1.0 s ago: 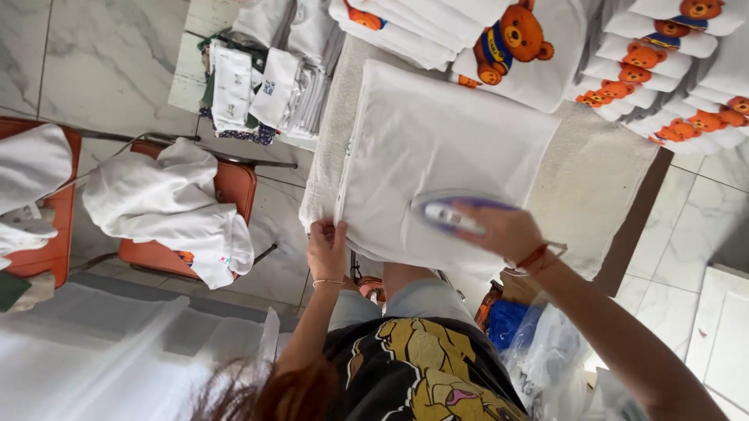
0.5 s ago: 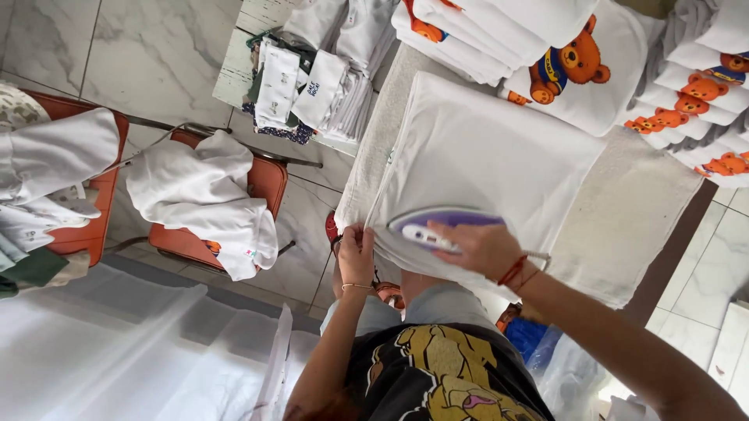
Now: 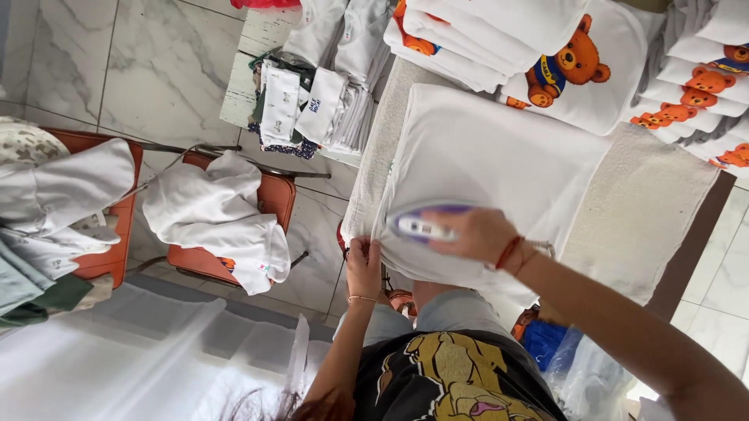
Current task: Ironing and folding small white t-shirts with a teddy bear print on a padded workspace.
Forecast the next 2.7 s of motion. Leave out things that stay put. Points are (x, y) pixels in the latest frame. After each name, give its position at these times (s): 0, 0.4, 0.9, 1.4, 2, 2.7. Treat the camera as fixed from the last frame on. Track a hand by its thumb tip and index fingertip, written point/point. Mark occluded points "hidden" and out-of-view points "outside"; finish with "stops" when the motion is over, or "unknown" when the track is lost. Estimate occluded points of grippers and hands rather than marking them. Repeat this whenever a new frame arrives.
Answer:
purple and white iron: (442, 228) (474, 188) (434, 150) (434, 198) (584, 232) (665, 234)
left hand: (375, 242)/(371, 245) (405, 127)/(397, 127) (421, 77)/(409, 86) (424, 70)/(412, 80) (413, 75)/(400, 84) (402, 246)/(385, 252)
right hand: (432, 237)/(425, 208) (481, 178)/(494, 155) (440, 143)/(447, 118) (429, 195)/(433, 162) (617, 229)/(627, 217) (543, 285)/(558, 293)

